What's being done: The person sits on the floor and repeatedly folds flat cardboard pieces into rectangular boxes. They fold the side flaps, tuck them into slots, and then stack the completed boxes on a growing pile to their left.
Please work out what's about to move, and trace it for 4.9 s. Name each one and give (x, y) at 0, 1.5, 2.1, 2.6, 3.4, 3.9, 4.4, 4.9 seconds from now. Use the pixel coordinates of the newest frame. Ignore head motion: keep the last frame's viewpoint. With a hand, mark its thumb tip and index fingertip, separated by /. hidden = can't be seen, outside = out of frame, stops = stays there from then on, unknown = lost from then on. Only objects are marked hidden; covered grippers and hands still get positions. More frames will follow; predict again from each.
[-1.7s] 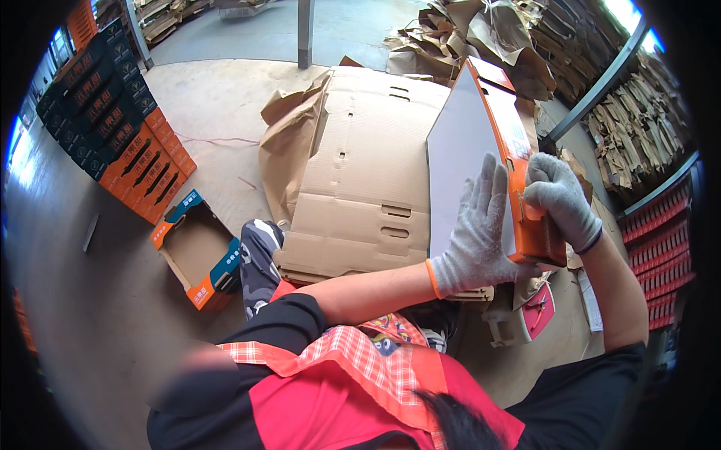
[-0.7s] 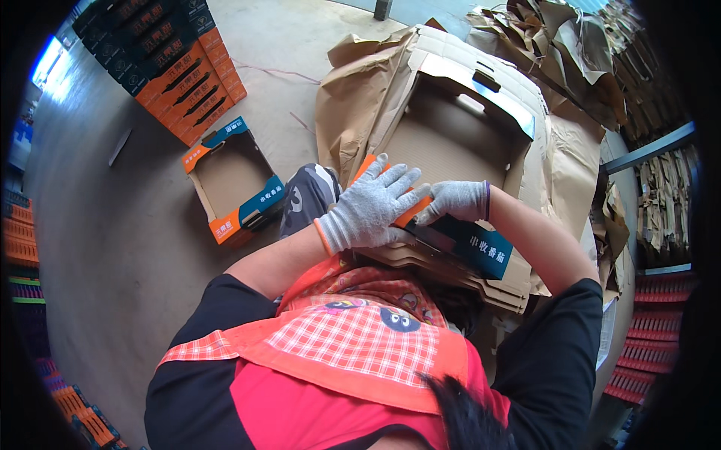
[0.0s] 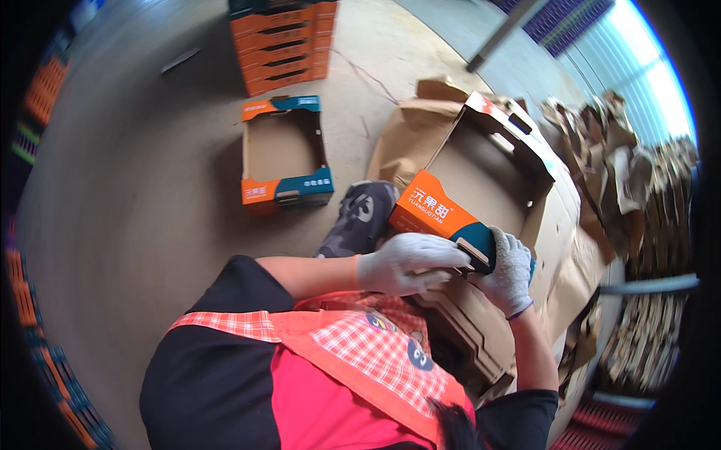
orange and teal cardboard box: (479, 186) (292, 135) stops
orange and teal cardboard box: (546, 242) (546, 242) (511, 247) (517, 263) (542, 315) (538, 282) (560, 275) (566, 265)
left hand: (439, 279)/(456, 263) (370, 176)/(370, 184) (469, 175)/(449, 172) (484, 226)/(488, 198) (465, 273)/(456, 248) (454, 261)/(469, 232) (472, 248)/(479, 222) (496, 349)/(528, 313)
right hand: (476, 273)/(493, 233) (443, 194)/(451, 179) (533, 294)/(535, 303) (497, 282)/(520, 271) (521, 350)/(528, 344) (508, 335)/(522, 312) (576, 316)/(581, 285) (614, 232)/(625, 217)

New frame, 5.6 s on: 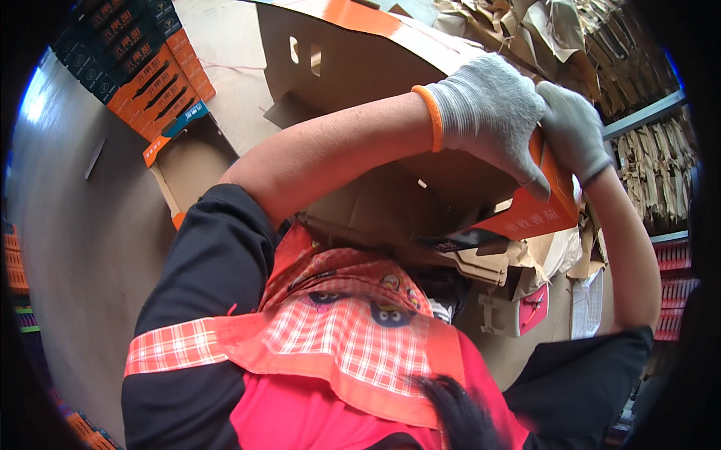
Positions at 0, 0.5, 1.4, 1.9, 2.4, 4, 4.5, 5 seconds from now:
orange and teal cardboard box: (394, 96) (439, 114) (520, 110) (500, 117) (485, 117) (433, 159) (497, 137) (421, 111)
left hand: (533, 197)/(519, 115) (402, 217)/(443, 111) (552, 247)/(546, 121) (542, 262)/(534, 152) (483, 262)/(469, 153) (344, 143)/(356, 127) (422, 212)/(432, 220) (518, 185)/(497, 98)
right hand: (532, 105)/(536, 109) (526, 92)/(525, 50) (547, 177)/(561, 174) (521, 146)/(533, 147) (455, 55)/(455, 53) (480, 209)/(496, 187) (572, 172)/(567, 100) (549, 91)/(558, 82)

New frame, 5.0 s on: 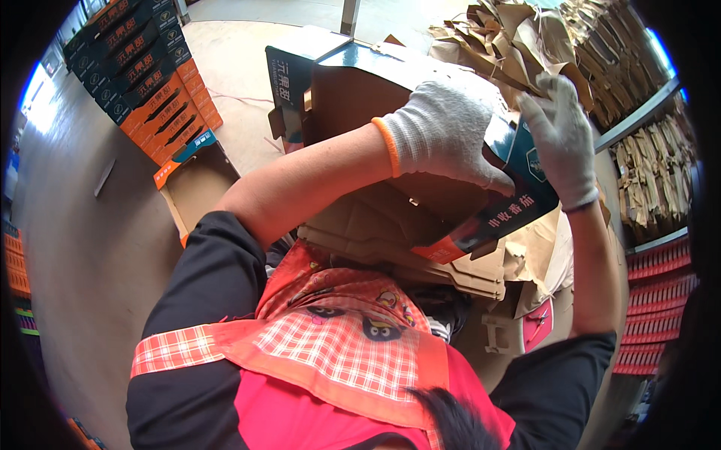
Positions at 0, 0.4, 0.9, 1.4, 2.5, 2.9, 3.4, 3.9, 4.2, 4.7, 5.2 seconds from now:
orange and teal cardboard box: (406, 135) (393, 137) (415, 157) (498, 164) (470, 131) (373, 128) (177, 170) (183, 181) (194, 180) stops
orange and teal cardboard box: (377, 225) (377, 225) (377, 225) (377, 225) (377, 225) (377, 225) (377, 225) (377, 225) (377, 225) (440, 168) (441, 183)
left hand: (498, 195)/(474, 117) (504, 202)/(479, 133) (422, 115)/(437, 83) (481, 255)/(520, 180) (452, 221)/(459, 153) (249, 223)/(227, 201) (258, 246)/(248, 233) (260, 254)/(259, 245) (315, 184)/(307, 165) (343, 120)/(350, 129) (396, 159)/(381, 133)
right hand: (522, 104)/(530, 94) (505, 113)/(511, 116) (464, 120)/(462, 69) (485, 196)/(480, 192) (454, 89)/(449, 77) (390, 206)/(394, 154) (231, 206)/(205, 179) (232, 220)/(205, 193) (437, 166)/(454, 149) (510, 200)/(505, 208) (440, 202)/(448, 178)

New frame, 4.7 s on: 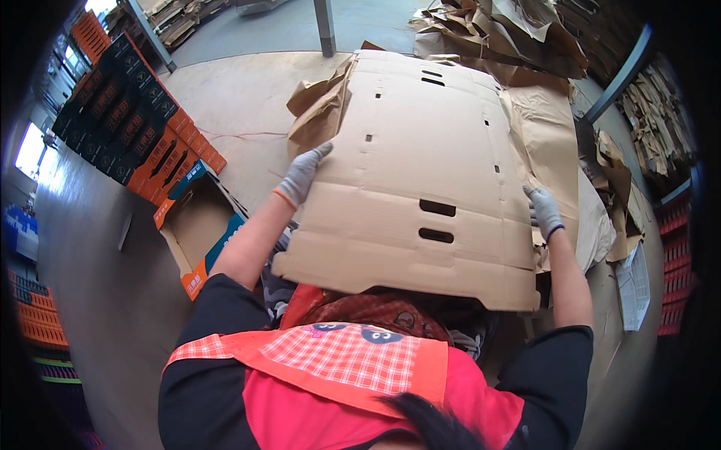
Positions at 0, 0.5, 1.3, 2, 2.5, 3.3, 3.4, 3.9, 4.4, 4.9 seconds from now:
orange and teal cardboard box: (422, 180) (423, 198) (413, 230) (435, 175) (380, 172) (362, 154) (361, 153) (418, 137) (473, 138) (457, 135)
left hand: (328, 144)/(339, 150) (390, 171)/(371, 147) (365, 331)/(355, 304) (356, 204)/(358, 184) (434, 282)/(433, 255) (509, 224)/(475, 150) (509, 210)/(483, 122) (340, 331)/(314, 214) (545, 256)/(558, 163) (533, 280)/(497, 162)
right hand: (522, 187)/(519, 195) (445, 206)/(449, 179) (470, 340)/(465, 316) (516, 197)/(509, 170) (445, 114)/(445, 71) (486, 114)/(496, 118) (482, 103)/(488, 106) (524, 129)/(510, 121) (592, 153)/(584, 136) (488, 160)/(494, 150)

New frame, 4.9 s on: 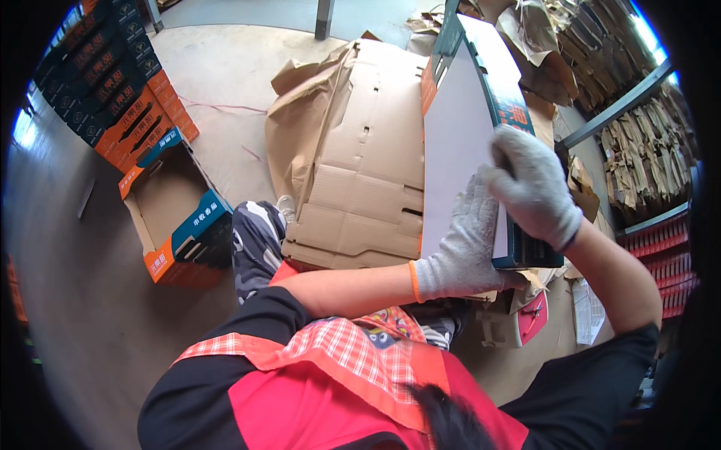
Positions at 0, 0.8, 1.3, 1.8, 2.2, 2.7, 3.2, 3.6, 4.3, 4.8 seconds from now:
orange and teal cardboard box: (473, 146) (396, 183) (439, 212) (405, 253) (411, 198) (477, 184) (425, 175) (405, 167) (443, 153) (542, 203)
left hand: (518, 288)/(501, 176) (324, 222)/(349, 194) (379, 205)/(359, 188) (277, 342)/(308, 318) (328, 196)/(332, 176) (411, 256)/(429, 263) (510, 244)/(504, 160) (515, 243)/(499, 175) (336, 301)/(345, 179) (536, 279)/(576, 210)
right hand: (497, 174)/(505, 166) (481, 180)/(480, 178) (472, 252)/(479, 226) (459, 359)/(442, 322) (464, 240)/(476, 213) (533, 193)/(529, 134) (544, 137)/(550, 118) (528, 155)/(527, 145) (530, 150)/(524, 132) (582, 185)/(579, 171)

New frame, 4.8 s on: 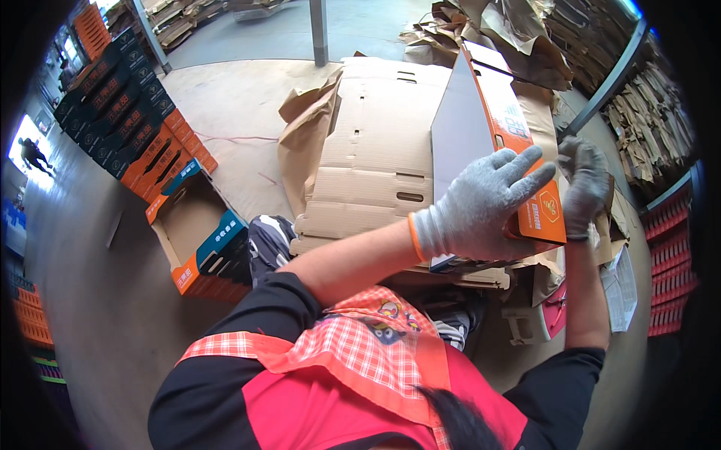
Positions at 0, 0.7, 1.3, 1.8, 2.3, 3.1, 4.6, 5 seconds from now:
orange and teal cardboard box: (487, 157) (436, 132) (307, 150) (158, 218) (164, 208) (183, 206) stops
flat brown cardboard box blank: (381, 157) (381, 157) (381, 157) (381, 157) (381, 157) (381, 157) (407, 154) (410, 166)
left hand: (527, 250)/(549, 168) (512, 257)/(478, 154) (248, 257)/(220, 238) (243, 265)/(234, 258) (281, 236)/(278, 243) (208, 258)/(190, 223) (342, 150)/(331, 152) (322, 162)/(329, 166)
right hand: (567, 151)/(563, 139) (418, 151)/(419, 133) (362, 217)/(355, 167) (217, 243)/(193, 219) (293, 215)/(277, 190) (490, 176)/(502, 167) (480, 187)/(497, 188) (498, 202)/(491, 202)

